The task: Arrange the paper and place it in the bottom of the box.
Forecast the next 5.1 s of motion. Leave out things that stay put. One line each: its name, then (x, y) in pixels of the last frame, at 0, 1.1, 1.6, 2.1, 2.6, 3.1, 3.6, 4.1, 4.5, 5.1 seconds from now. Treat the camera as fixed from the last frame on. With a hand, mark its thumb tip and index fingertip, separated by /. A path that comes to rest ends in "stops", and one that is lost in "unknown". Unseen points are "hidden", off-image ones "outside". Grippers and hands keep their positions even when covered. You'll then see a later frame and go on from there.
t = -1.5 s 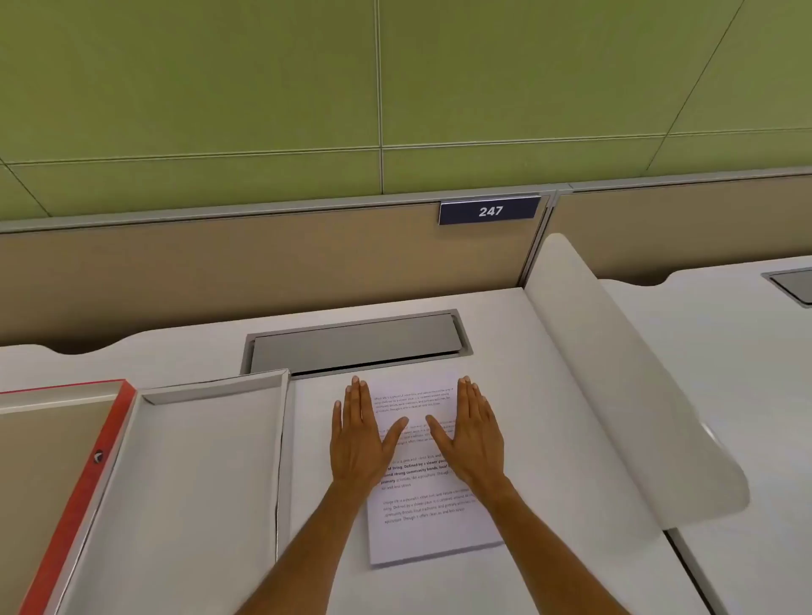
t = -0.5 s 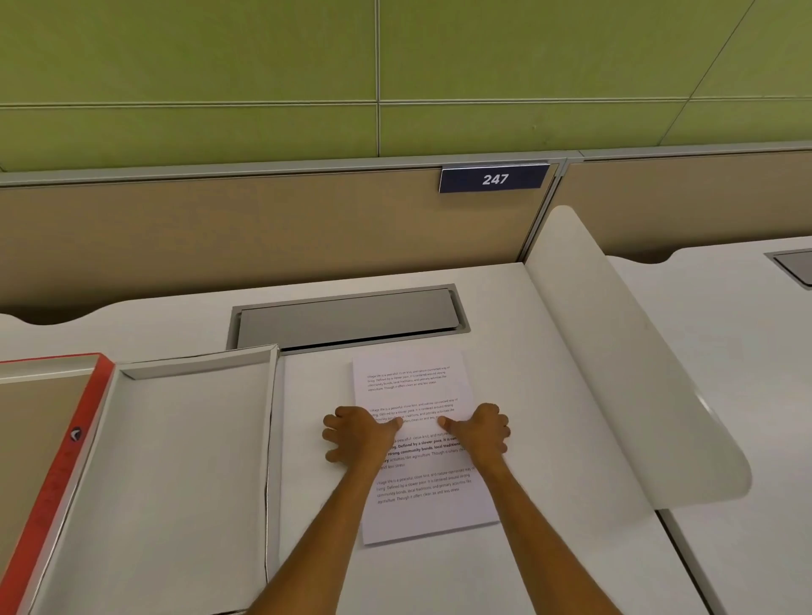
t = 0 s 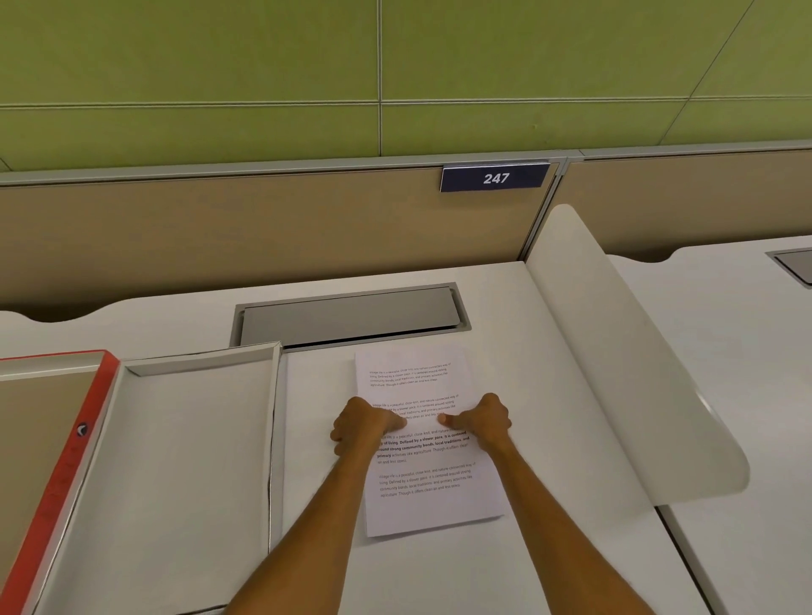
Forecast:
stack of printed paper: (424, 434) (439, 388) (436, 390) (431, 384) (390, 412) (268, 447) (156, 478) (165, 471) (175, 466) (180, 469)
left hand: (407, 418)/(373, 419) (408, 409)/(370, 397) (410, 420)/(368, 388) (404, 408)/(373, 385) (369, 405)/(335, 391) (249, 441)/(222, 427) (140, 475)/(116, 460) (141, 473)/(133, 456) (150, 466)/(140, 452) (150, 476)/(137, 462)
right hand: (436, 414)/(468, 411) (463, 400)/(493, 372) (449, 415)/(490, 375) (440, 401)/(480, 381) (405, 398)/(444, 385) (289, 429)/(332, 413) (178, 463)/(231, 442) (189, 461)/(225, 443) (197, 457)/(230, 440) (205, 461)/(240, 445)

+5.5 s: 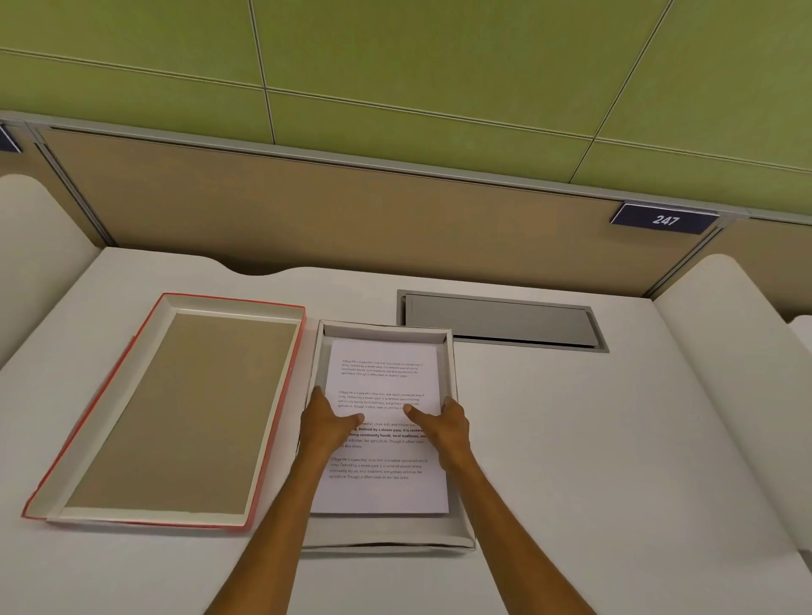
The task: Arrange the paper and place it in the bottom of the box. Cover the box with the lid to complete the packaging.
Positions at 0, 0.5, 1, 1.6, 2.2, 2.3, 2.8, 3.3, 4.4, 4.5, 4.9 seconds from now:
red-edged box lid: (181, 406) (181, 406) (181, 406) (181, 406) (181, 406) (181, 406) (199, 411) (182, 407) (218, 385) (237, 388) (349, 403)
left hand: (367, 418)/(333, 397) (369, 414)/(334, 386) (389, 483)/(387, 478) (387, 482)/(382, 471) (354, 467)/(365, 472) (311, 436)/(318, 435) (114, 411)/(69, 398) (65, 419)/(56, 415) (182, 395)/(198, 418) (189, 390)/(219, 416) (262, 373)/(269, 361)
right hand: (404, 406)/(431, 406) (405, 405)/(431, 403) (384, 364)/(390, 335) (372, 369)/(378, 342) (361, 348)/(374, 327) (343, 342)/(363, 324) (249, 425)/(271, 400) (244, 422)/(262, 393) (249, 349)/(249, 339) (290, 353)/(290, 337) (454, 376)/(434, 388)

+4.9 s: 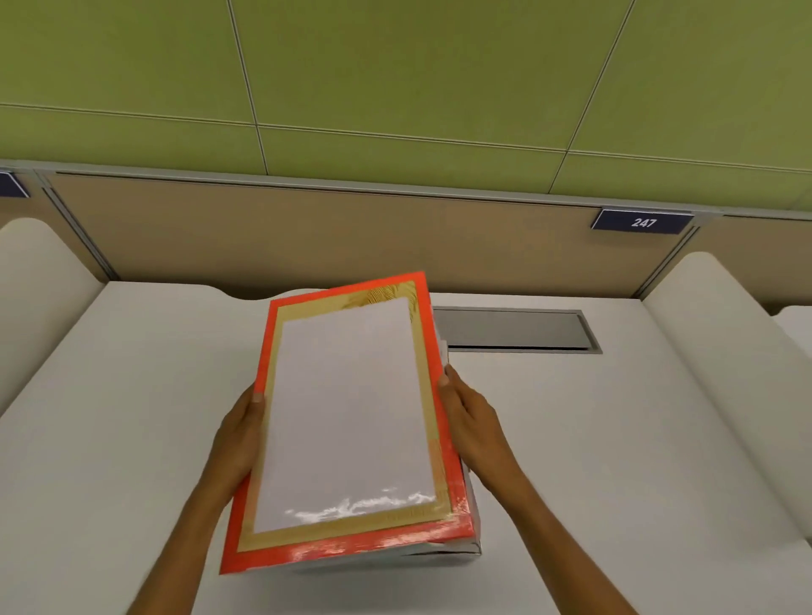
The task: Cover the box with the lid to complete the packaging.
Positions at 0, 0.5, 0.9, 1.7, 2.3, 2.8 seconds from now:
red-edged box lid: (349, 416) (385, 435) (385, 441) stops
left hand: (263, 390)/(269, 379) (310, 404)/(300, 385) (314, 413)/(302, 395) (365, 421)/(341, 390) (362, 427)/(339, 395) (367, 422)/(340, 390)
right hand: (445, 380)/(428, 394) (465, 427)/(453, 434) (463, 431)/(458, 424) (398, 423)/(429, 382) (399, 426)/(428, 388) (409, 422)/(437, 381)

